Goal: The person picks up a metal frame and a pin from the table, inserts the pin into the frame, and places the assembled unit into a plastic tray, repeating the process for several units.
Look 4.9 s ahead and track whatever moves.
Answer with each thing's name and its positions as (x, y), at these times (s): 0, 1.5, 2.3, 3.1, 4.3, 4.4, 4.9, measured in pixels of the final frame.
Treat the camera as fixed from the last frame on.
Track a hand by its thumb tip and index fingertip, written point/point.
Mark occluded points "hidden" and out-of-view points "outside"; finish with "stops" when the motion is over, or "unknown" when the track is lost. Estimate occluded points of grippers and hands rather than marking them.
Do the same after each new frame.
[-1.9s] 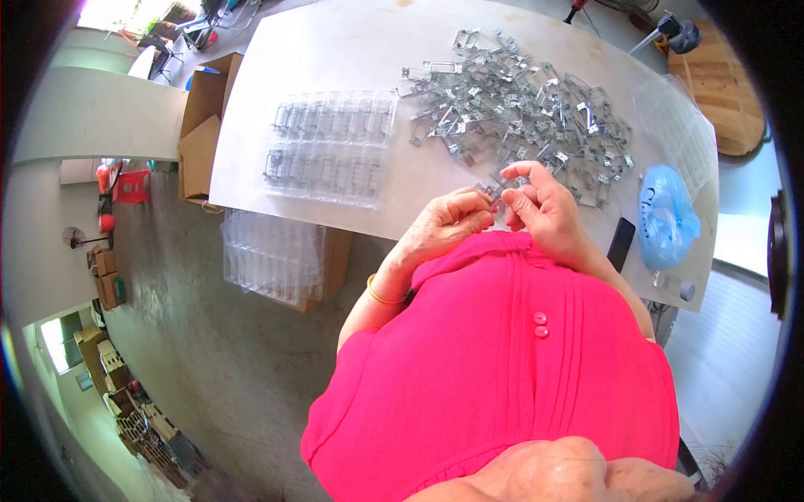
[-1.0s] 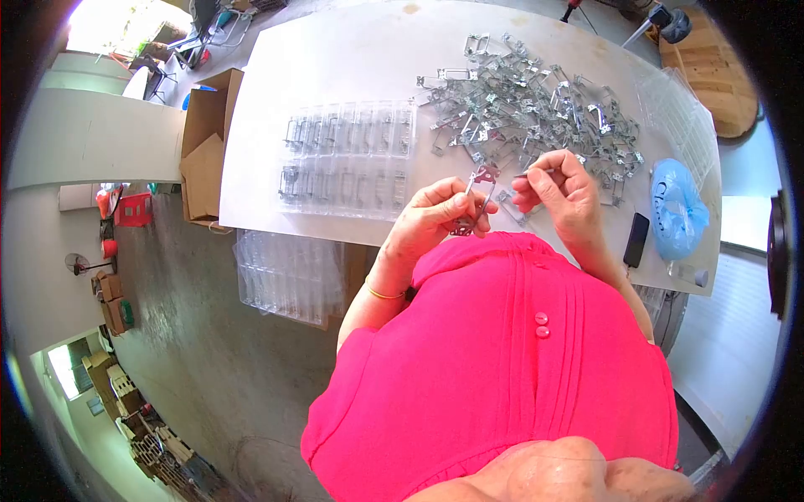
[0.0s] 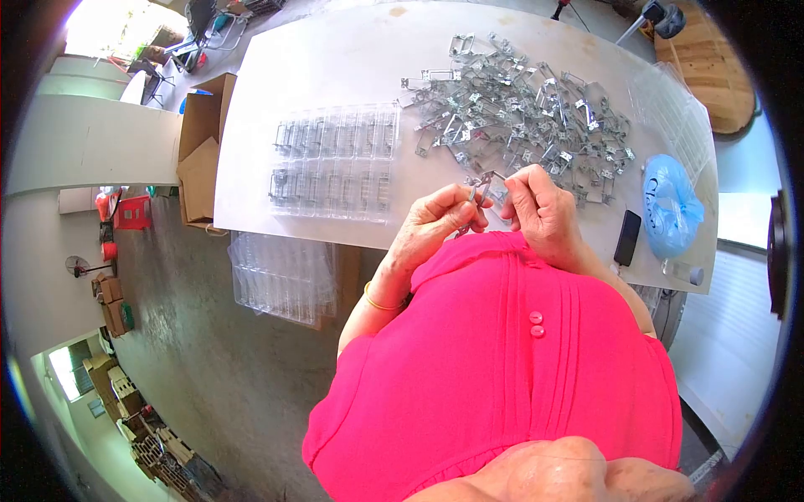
silver metal frame: (476, 203) (467, 210) (420, 196) (488, 195) (454, 177) (449, 177) (445, 196)
small metal pin: (499, 177) (476, 194) (478, 159) (516, 173) (476, 197) (467, 200) (474, 194)
left hand: (472, 205)/(477, 215) (460, 225)/(462, 222) (416, 181)/(426, 193) (480, 193)/(487, 206) (441, 184)/(458, 192) (436, 184)/(453, 194) (403, 181)/(428, 169)
right hand: (515, 182)/(514, 191) (493, 186)/(483, 193) (495, 144)/(494, 153) (529, 183)/(536, 179) (494, 198)/(488, 203) (483, 204)/(475, 205) (486, 197)/(490, 196)

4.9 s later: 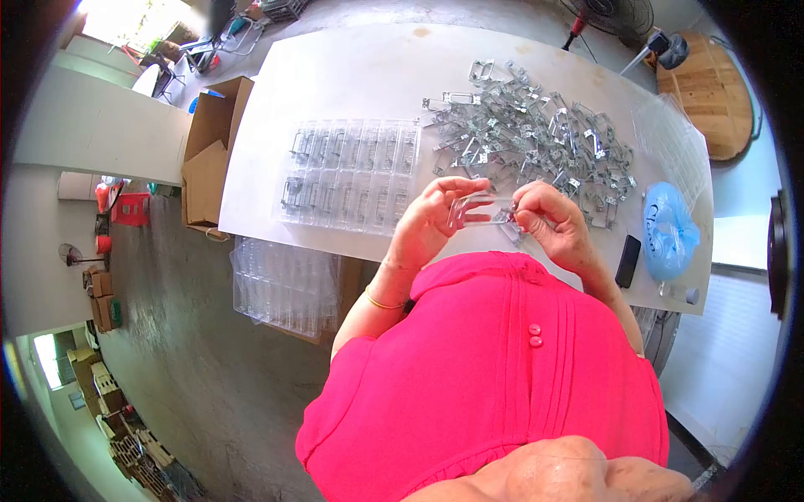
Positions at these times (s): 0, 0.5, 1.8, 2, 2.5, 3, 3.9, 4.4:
silver metal frame: (485, 211) (495, 220) (541, 236) (537, 250) (490, 210) (480, 205) (543, 235) (536, 222)
small metal pin: (513, 210) (524, 211) (546, 215) (547, 210) (520, 196) (514, 193) (552, 217) (566, 207)
left hand: (445, 193)/(469, 184) (483, 209)/(489, 230) (530, 250)/(529, 251) (530, 262)/(528, 267) (475, 204)/(479, 225) (462, 197)/(467, 218) (535, 239)/(538, 248) (523, 219)/(533, 230)
right hand: (523, 213)/(527, 213) (535, 216)/(538, 212) (553, 211)/(548, 220) (555, 194)/(553, 206) (534, 204)/(534, 197) (525, 205)/(527, 198) (565, 205)/(557, 220) (582, 207)/(582, 203)

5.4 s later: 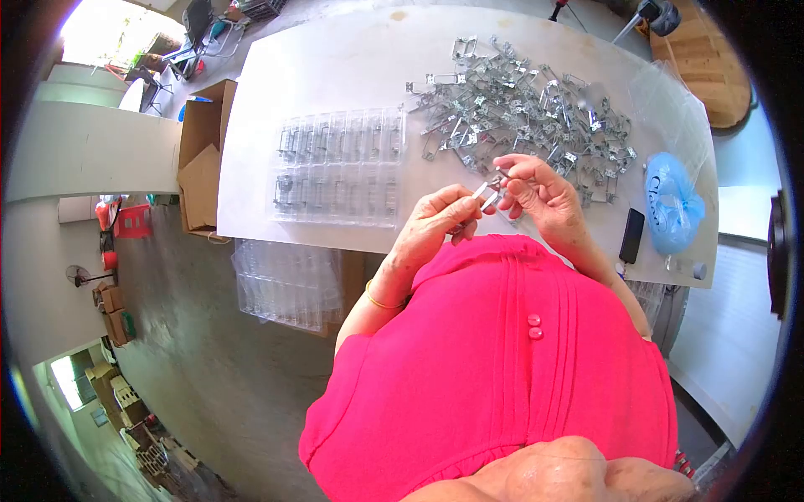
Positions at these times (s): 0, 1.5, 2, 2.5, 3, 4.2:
silver metal frame: (485, 197) (467, 195) (338, 200) (333, 188) (327, 191) hidden
small metal pin: (501, 174) (530, 189) (496, 216) (464, 215) (451, 216) (559, 203)
left hand: (470, 198)/(481, 211) (454, 204)/(456, 210) (337, 210)/(338, 213) (332, 195)/(330, 197) (332, 195)/(330, 198) (453, 140)/(443, 140)
right hand: (513, 184)/(509, 182) (539, 196)/(535, 194) (508, 221)/(505, 219) (475, 222)/(472, 218) (461, 222)/(459, 222) (561, 215)/(561, 214)

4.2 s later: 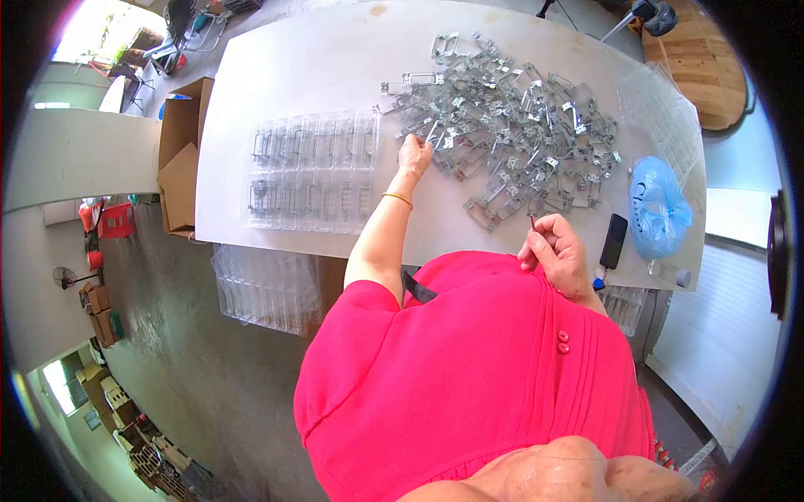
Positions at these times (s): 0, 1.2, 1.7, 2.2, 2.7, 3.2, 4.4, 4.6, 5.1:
small metal pin: (533, 222) (490, 190) (434, 218) (449, 216) (488, 209) (499, 204) (432, 233) (431, 237) (463, 228)
silver metal frame: (431, 136) (453, 236) (411, 256) (420, 233) (461, 231) (472, 232) (415, 244) (415, 245) (417, 252)
left hand: (429, 143)/(419, 142) (440, 236)/(448, 232) (393, 241)/(403, 252) (403, 232)/(410, 248) (455, 232)/(468, 231) (463, 224)/(474, 232) (412, 261)/(408, 257) (412, 263)/(409, 259) (415, 241)/(420, 250)
right hand: (534, 236)/(534, 234) (491, 203)/(497, 199) (445, 226)/(446, 223) (469, 231)/(468, 227) (507, 221)/(506, 221) (516, 219)/(518, 217) (439, 237)/(438, 240) (440, 242)/(446, 242) (490, 221)/(494, 220)

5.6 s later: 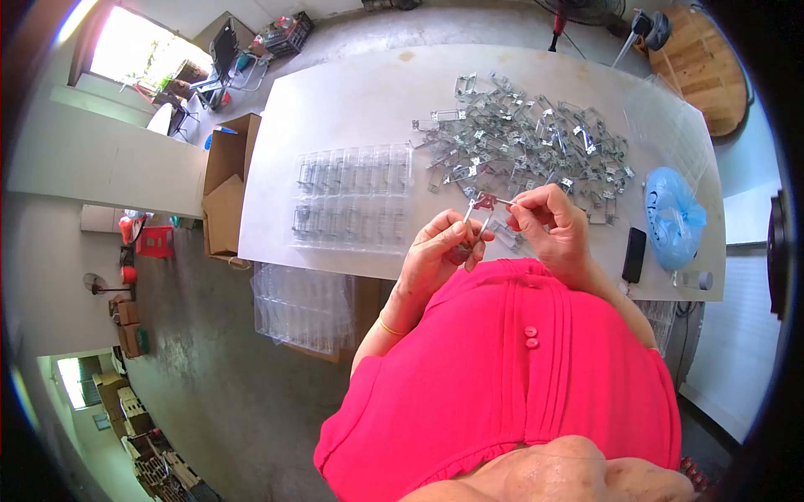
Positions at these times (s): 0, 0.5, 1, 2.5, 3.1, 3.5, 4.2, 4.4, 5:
small metal pin: (504, 202) (514, 203) (500, 217) (479, 210) (509, 194) (493, 205) (455, 226) (449, 225) (457, 208)
silver metal frame: (475, 223) (495, 221) (486, 228) (466, 225) (481, 217) (473, 215) (440, 219) (429, 222) (445, 229)
left hand: (460, 223)/(467, 237) (489, 233)/(494, 244) (475, 244)/(478, 247) (455, 229)/(462, 239) (479, 227)/(481, 233) (461, 215)/(472, 203) (419, 218)/(446, 203) (416, 223)/(442, 205) (442, 229)/(460, 218)
right hand: (520, 212)/(526, 207) (529, 210)/(531, 208) (511, 211)/(495, 211) (489, 216)/(498, 212) (519, 204)/(521, 207) (505, 210)/(508, 210) (467, 231)/(467, 233) (461, 227)/(462, 231) (468, 216)/(471, 220)

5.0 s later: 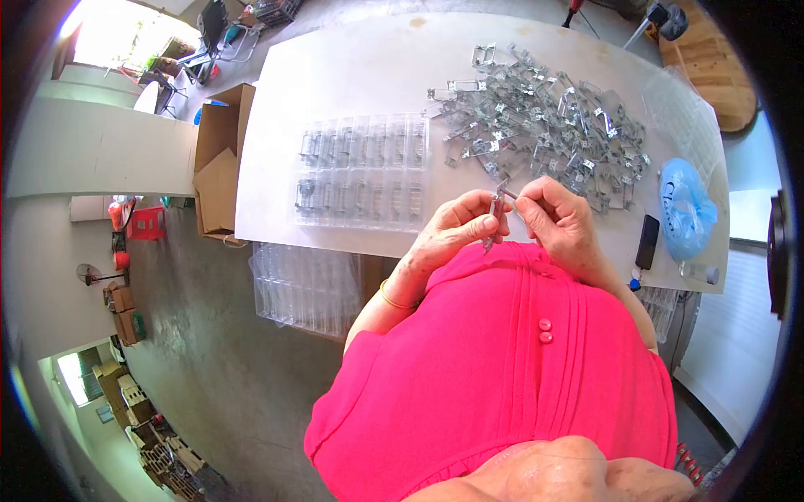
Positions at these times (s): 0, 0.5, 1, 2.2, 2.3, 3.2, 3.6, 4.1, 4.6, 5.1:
small metal pin: (511, 195) (547, 194) (558, 202) (518, 183) (512, 186) (529, 201) (551, 197) (577, 192) (552, 200) (511, 207)
silver metal frame: (495, 217) (530, 213) (549, 213) (488, 214) (485, 213) (524, 219) (549, 240) (550, 237) (535, 226) (511, 222)
left hand: (495, 218)/(510, 205) (535, 216)/(541, 204) (550, 229)/(545, 212) (483, 209)/(506, 208) (479, 208)/(502, 207) (514, 236)/(518, 223) (550, 255)/(547, 238) (555, 233)/(560, 228) (531, 218)/(548, 217) (509, 241)/(508, 218)
right hand: (523, 205)/(526, 210) (561, 204)/(563, 210) (570, 210)/(562, 200) (532, 193)/(529, 193) (525, 197)/(524, 197) (541, 203)/(533, 207) (558, 209)/(564, 216) (582, 177)/(584, 181) (564, 203)/(570, 199) (528, 206)/(527, 224)

